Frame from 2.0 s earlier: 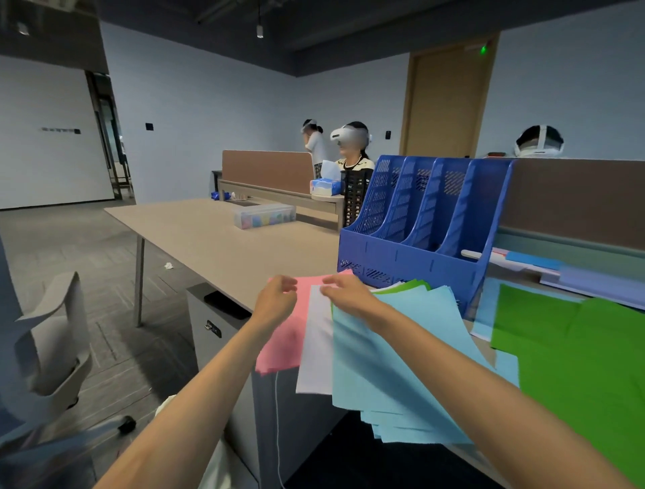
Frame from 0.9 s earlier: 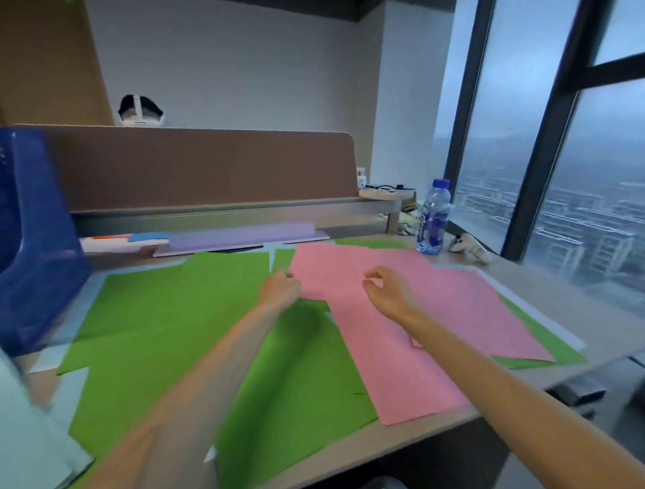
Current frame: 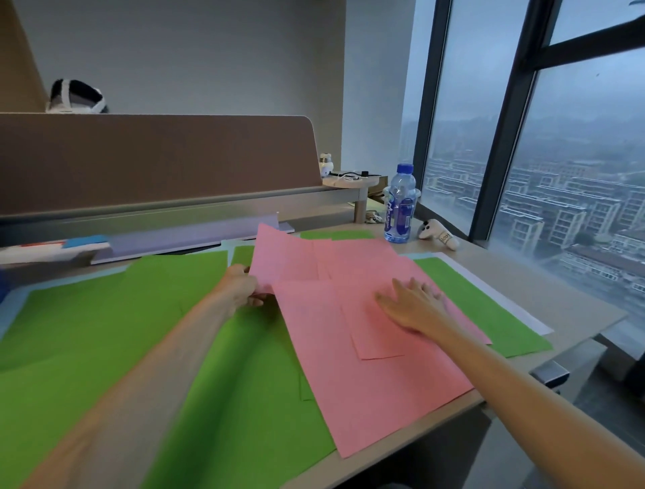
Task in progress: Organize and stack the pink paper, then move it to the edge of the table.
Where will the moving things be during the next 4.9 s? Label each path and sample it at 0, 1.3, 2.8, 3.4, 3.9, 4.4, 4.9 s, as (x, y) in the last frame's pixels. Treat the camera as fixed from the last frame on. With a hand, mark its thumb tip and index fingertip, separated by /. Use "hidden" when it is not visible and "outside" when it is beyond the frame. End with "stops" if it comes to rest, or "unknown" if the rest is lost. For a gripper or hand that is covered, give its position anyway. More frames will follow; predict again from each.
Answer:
pink paper sheets: (358, 323) (346, 328) (327, 285) (305, 276) (273, 206) (276, 237) (241, 226)
left hand: (263, 291)/(259, 271) (267, 291)/(264, 301) (271, 271)/(262, 273) (272, 257)/(267, 243) (212, 198)/(216, 193) (220, 221)/(227, 225) (187, 253)/(191, 249)
right hand: (377, 294)/(394, 278) (384, 295)/(386, 287) (369, 264)/(368, 256) (331, 249)/(351, 247) (323, 184)/(327, 175) (323, 224)/(331, 216) (303, 233)/(305, 237)

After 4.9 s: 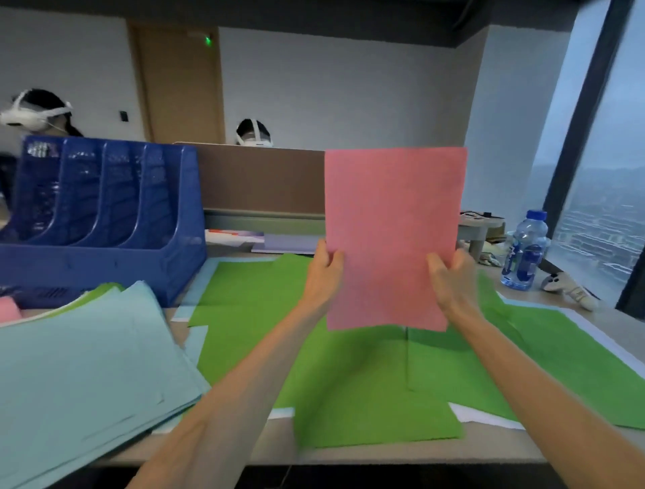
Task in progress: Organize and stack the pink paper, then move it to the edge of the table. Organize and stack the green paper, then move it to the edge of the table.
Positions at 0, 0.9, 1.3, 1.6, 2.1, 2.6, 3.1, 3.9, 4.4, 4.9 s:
pink paper sheets: (391, 238) outside outside outside outside outside outside outside stops
green paper sheets: (312, 358) (312, 358) (312, 358) (312, 358) (312, 358) (312, 358) (312, 358) (312, 358) (294, 351) (294, 348)
light blue paper stack: (91, 373) (91, 373) (91, 373) (91, 373) (118, 376) (179, 367) (139, 378) (59, 374) stops
white paper stack: (45, 314) (45, 314) outside outside outside outside outside outside stops
left hand: (338, 253)/(342, 250) outside outside unknown
right hand: (429, 254)/(432, 258) outside outside outside outside outside outside (204, 302)/(201, 289) (312, 302)/(323, 291) (298, 307)/(313, 292)

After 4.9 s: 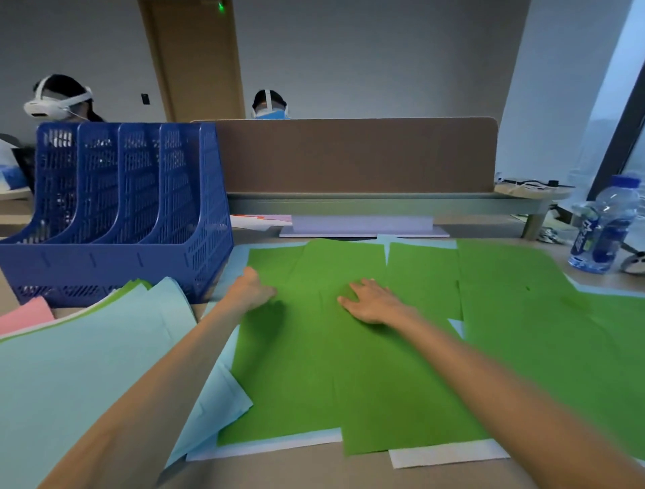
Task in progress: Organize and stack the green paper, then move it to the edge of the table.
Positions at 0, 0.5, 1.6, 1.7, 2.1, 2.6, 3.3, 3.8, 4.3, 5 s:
green paper sheets: (338, 348) (315, 343) (340, 309) (346, 298) (339, 289) (337, 286) (339, 287) (324, 233) (301, 190) (294, 243)
left hand: (273, 291)/(249, 273) (264, 282)/(239, 273) (286, 272)/(277, 269) (292, 264)/(286, 263) (292, 261)/(271, 258) (297, 262)/(276, 262) (310, 271)/(289, 263) (292, 216)/(282, 207) (271, 168)/(262, 163) (271, 219)/(264, 218)
right hand: (339, 299)/(352, 281) (318, 289)/(336, 273) (364, 291)/(391, 276) (367, 289)/(392, 273) (344, 278)/(368, 262) (340, 279)/(363, 262) (334, 274)/(351, 260) (342, 217)/(369, 220) (351, 189)/(384, 192) (369, 232)/(373, 224)

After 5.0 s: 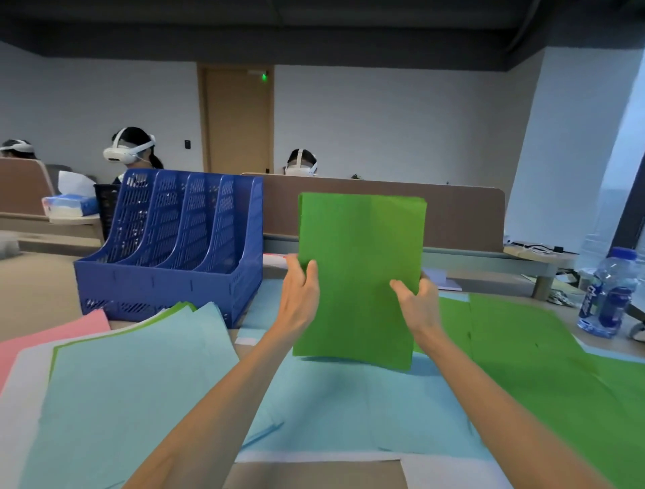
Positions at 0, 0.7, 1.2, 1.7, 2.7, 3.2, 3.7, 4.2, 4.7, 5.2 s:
green paper sheets: (358, 279) (133, 323) outside outside outside outside (35, 417) (154, 388) (110, 409) (112, 405)
light blue paper stack: (136, 388) (136, 388) (202, 382) (196, 382) (203, 375) (207, 370) (241, 341) (238, 336) (220, 376) (213, 376)
left hand: (311, 261)/(304, 260) (71, 311)/(78, 297) outside outside outside outside outside (93, 381)/(90, 376) (71, 394)/(52, 384) (82, 385)/(54, 376)
right hand: (392, 279)/(396, 272) (196, 282)/(190, 279) (24, 417)/(93, 375) outside/(63, 380) (65, 430)/(113, 381) (96, 417)/(112, 381) (176, 311)/(177, 319) (190, 300)/(190, 306) (145, 369)/(142, 373) (160, 364)/(156, 359)

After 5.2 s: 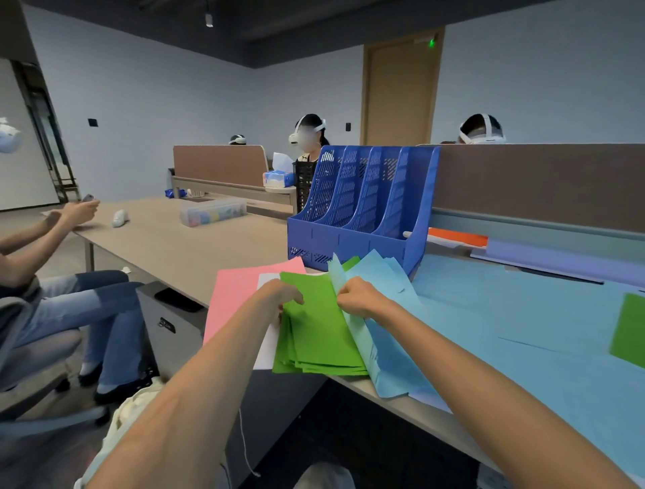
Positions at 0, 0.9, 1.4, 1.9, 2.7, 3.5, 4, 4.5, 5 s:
green paper sheets: (321, 323) (301, 331) (307, 356) stops
green paper sheets: (630, 329) (630, 329) (630, 329) (630, 329) outside outside outside outside outside
light blue paper stack: (383, 328) (394, 318) (393, 327) stops
left hand: (301, 304)/(283, 294) (287, 315)/(271, 305) (415, 271)/(412, 263) (622, 321)/(633, 321) outside outside outside outside outside
right hand: (352, 302)/(351, 297) (326, 309)/(323, 299) (442, 287)/(428, 282) outside outside outside outside outside outside

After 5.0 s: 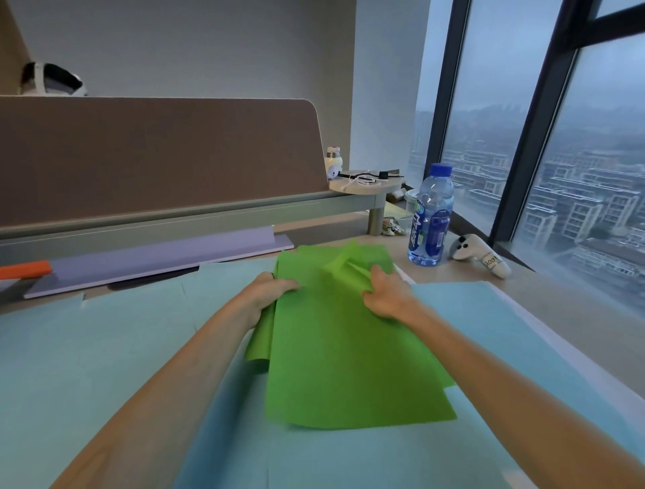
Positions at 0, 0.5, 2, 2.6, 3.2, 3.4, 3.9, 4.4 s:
green paper sheets: (343, 338) (320, 320) hidden hidden hidden hidden hidden hidden
left hand: (303, 287)/(293, 290) (277, 277)/(275, 258) outside unknown
right hand: (367, 292)/(373, 277) (348, 274)/(358, 268) (284, 276)/(287, 304) unknown

